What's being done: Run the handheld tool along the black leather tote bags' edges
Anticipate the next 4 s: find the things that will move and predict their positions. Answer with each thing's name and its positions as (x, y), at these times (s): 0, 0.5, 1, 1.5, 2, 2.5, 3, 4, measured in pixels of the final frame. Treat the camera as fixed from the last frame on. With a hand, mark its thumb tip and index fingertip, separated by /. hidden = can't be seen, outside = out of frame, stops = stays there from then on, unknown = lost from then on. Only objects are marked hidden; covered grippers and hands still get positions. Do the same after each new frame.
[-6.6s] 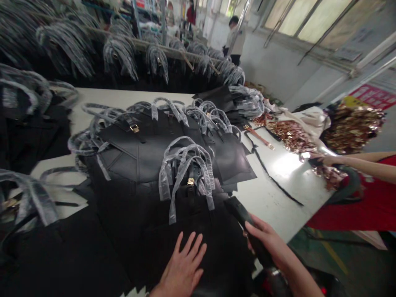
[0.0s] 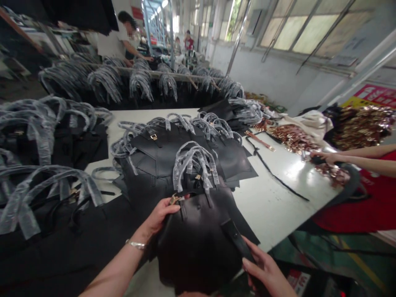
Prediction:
black handheld trimmer with hose: (240, 245) (266, 249) (249, 244) (236, 235) (234, 226) (223, 224) (220, 228) (207, 225)
left hand: (181, 206)/(185, 203) (206, 196)/(200, 193) (207, 230)/(213, 221) (209, 233)/(214, 222) (208, 236)/(214, 228) (208, 241)/(214, 233) (208, 241)/(214, 234) (209, 245)/(213, 240)
right hand: (243, 255)/(240, 235) (267, 254)/(267, 241) (247, 243)/(247, 231) (232, 230)/(231, 221) (229, 227)/(231, 216) (222, 228)/(225, 217) (215, 226)/(215, 218) (205, 229)/(204, 215)

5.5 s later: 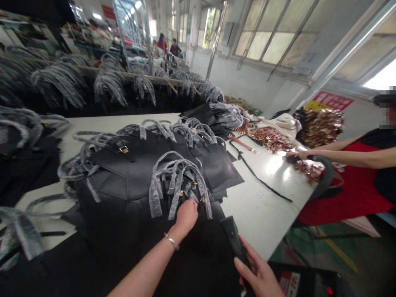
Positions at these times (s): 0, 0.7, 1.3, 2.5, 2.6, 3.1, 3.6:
black handheld trimmer with hose: (237, 246) (225, 227) (234, 235) (224, 242) (234, 233) (238, 229) outside
black leather tote bag with buckle: (189, 252) (186, 256) (187, 259) (187, 261) (188, 261) (191, 258) (195, 271)
left hand: (195, 204)/(198, 209) (198, 216)/(197, 210) (199, 227)/(200, 213) (204, 230)/(204, 211) (201, 227)/(202, 211) (182, 228)/(183, 218) (182, 226)/(175, 226)
right hand: (236, 255)/(237, 235) (222, 233)/(223, 216) (232, 242)/(234, 226) (226, 242)/(225, 226) (232, 235)/(233, 224) (235, 220)/(233, 219) outside/(274, 287)

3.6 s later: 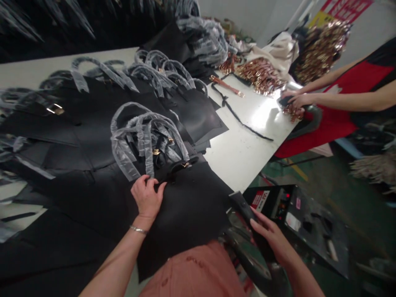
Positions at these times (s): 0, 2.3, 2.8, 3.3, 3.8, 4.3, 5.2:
black handheld trimmer with hose: (249, 215) hidden hidden (216, 184) (190, 208) (181, 210) (172, 226)
black leather tote bag with buckle: (183, 210) hidden outside stops
stack of black tote bags: (46, 260) hidden outside stops

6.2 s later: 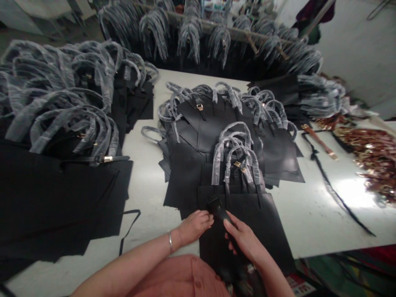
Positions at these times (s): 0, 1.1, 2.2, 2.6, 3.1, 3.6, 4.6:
black handheld trimmer with hose: (224, 218) (210, 195) (215, 212) (215, 212) (214, 211) (208, 203) (250, 215)
left hand: (210, 227)/(214, 223) (209, 226)/(214, 226) (197, 182)/(198, 184) (201, 190)/(198, 192) (197, 189)/(198, 191) (208, 222)/(208, 221) (219, 223)/(221, 219)
right hand: (224, 218)/(222, 209) (209, 197)/(213, 187) (216, 215)/(216, 205) (215, 215)/(216, 205) (215, 214)/(217, 205) (206, 204)/(209, 197) (248, 217)/(247, 207)

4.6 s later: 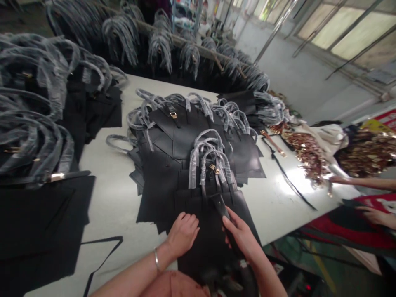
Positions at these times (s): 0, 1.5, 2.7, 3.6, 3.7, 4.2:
black handheld trimmer with hose: (225, 214) hidden (233, 220) (233, 220) (234, 222) (231, 221)
black leather tote bag with buckle: (212, 227) (212, 227) (217, 215) (210, 225) (212, 227) (208, 227)
left hand: (198, 229)/(200, 224) (203, 212)/(207, 207) (209, 187)/(201, 184) (219, 217)/(215, 215) (223, 216)/(218, 213) (223, 209)/(222, 212)

